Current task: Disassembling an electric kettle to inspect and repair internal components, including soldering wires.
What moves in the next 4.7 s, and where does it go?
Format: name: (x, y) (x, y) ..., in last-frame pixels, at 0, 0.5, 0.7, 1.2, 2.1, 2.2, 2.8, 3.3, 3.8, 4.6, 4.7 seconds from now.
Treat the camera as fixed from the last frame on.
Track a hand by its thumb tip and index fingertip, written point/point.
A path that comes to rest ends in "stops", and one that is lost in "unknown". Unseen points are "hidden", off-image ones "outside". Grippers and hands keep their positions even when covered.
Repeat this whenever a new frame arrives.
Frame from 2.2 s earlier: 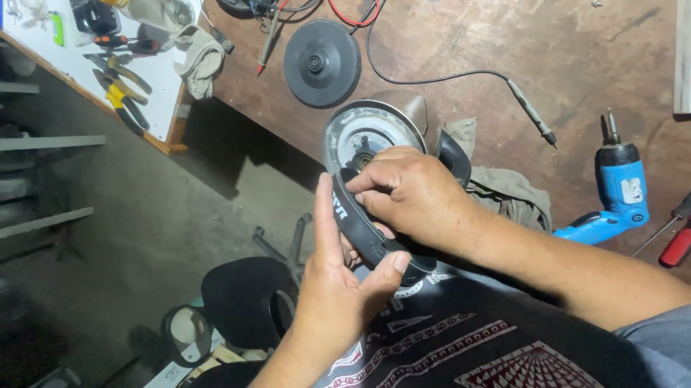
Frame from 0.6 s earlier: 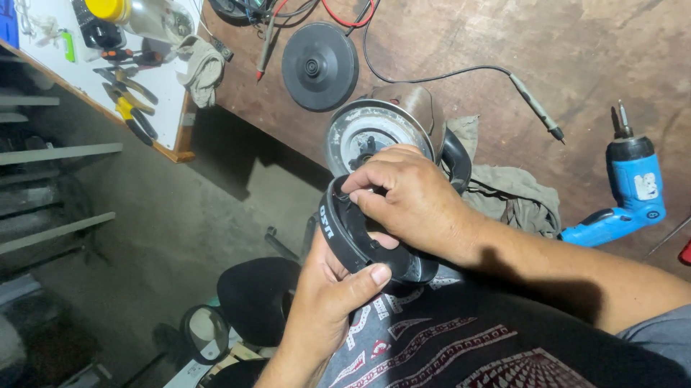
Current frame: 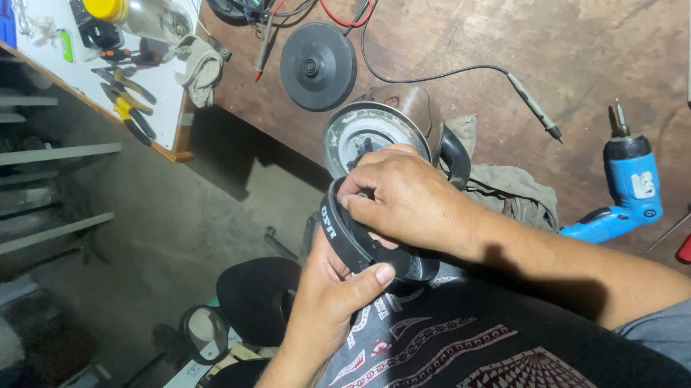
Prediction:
left hand: (391, 266)/(373, 214) (388, 275)/(341, 175) (386, 275)/(340, 177) (381, 278)/(346, 178) (376, 268)/(331, 183) (377, 267)/(331, 184) (379, 270)/(331, 187) (382, 273)/(334, 187) (397, 278)/(338, 187) (405, 281)/(341, 177) (403, 281)/(340, 178)
right hand: (349, 198)/(345, 207) (351, 192)/(353, 203) (351, 191)/(355, 202) (351, 195)/(355, 204) (361, 196)/(353, 194) (361, 197)/(355, 197) (358, 205)/(354, 207) (358, 214)/(359, 214) (367, 208)/(370, 212) (371, 200)/(375, 208) (371, 200)/(377, 209)

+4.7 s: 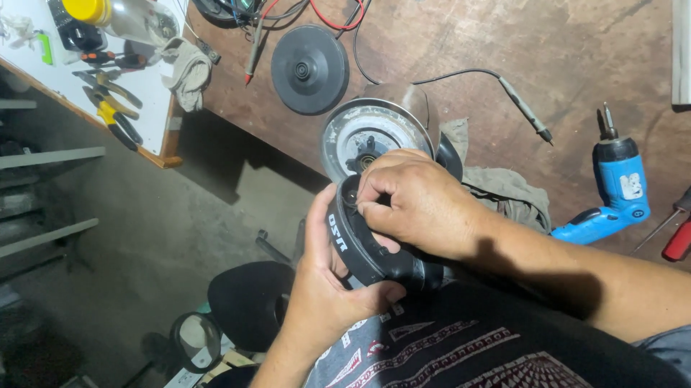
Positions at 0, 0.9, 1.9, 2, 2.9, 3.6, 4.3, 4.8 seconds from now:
left hand: (402, 290)/(336, 185) (398, 283)/(331, 190) (409, 280)/(335, 176) (410, 278)/(338, 169) (410, 282)/(345, 180) (404, 283)/(342, 181) (407, 285)/(345, 185) (398, 272)/(323, 182)
right hand: (367, 207)/(373, 217) (363, 216)/(363, 212) (361, 194)/(356, 199) (366, 192)/(357, 191) (371, 208)/(367, 210) (365, 207)/(369, 213) (383, 218)/(375, 217) (361, 207)/(353, 202)

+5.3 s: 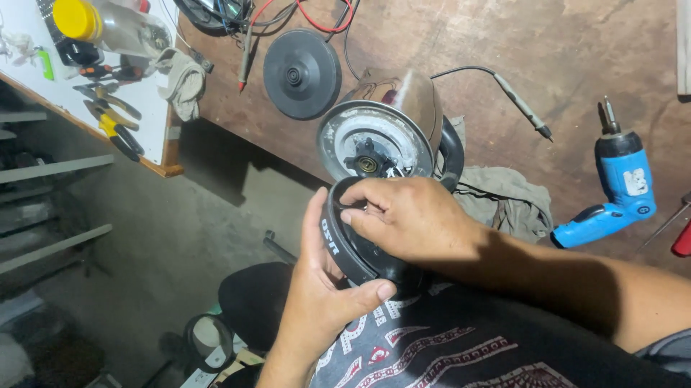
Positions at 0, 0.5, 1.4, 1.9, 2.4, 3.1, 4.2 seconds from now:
right hand: (348, 215)/(343, 198) (348, 205)/(352, 222) (364, 218)/(359, 213) (365, 216)/(364, 210) (362, 211)/(364, 212) (366, 213)/(366, 212) (367, 224)/(349, 213)

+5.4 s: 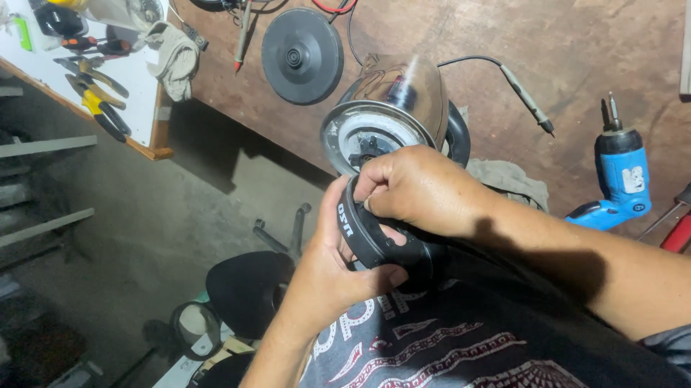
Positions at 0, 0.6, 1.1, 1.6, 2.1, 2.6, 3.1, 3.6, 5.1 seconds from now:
black plastic kettle bottom cover: (385, 233) (385, 228) (385, 218) (365, 175) (365, 73) (332, 7) (357, 40) (382, 52) (357, 72)
stainless steel electric kettle body: (389, 121) (389, 121) (385, 108) (379, 111) (397, 68) (367, 27) (379, 59) (391, 72) (370, 86)
left hand: (406, 274)/(349, 176) (408, 267)/(347, 176) (381, 226)/(357, 161) (415, 185)/(313, 92) (433, 104)/outside (348, 102)/(342, 2) (337, 142)/(376, 62) (340, 131)/(358, 52) (316, 155)/(326, 83)
right hand: (379, 200)/(364, 213) (374, 210)/(356, 203) (403, 166)/(421, 94) (415, 91)/(412, 50) (435, 26)/(417, 16) (402, 106)/(443, 29) (439, 133)/(440, 74) (440, 119)/(453, 68) (453, 128)/(436, 60)

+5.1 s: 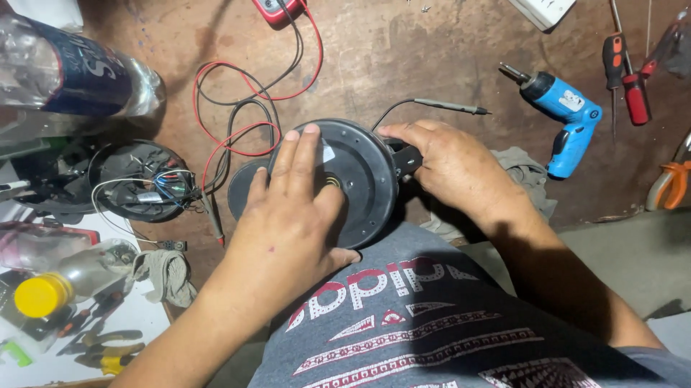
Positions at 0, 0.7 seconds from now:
left hand: (349, 266)/(321, 210) (372, 249)/(367, 125)

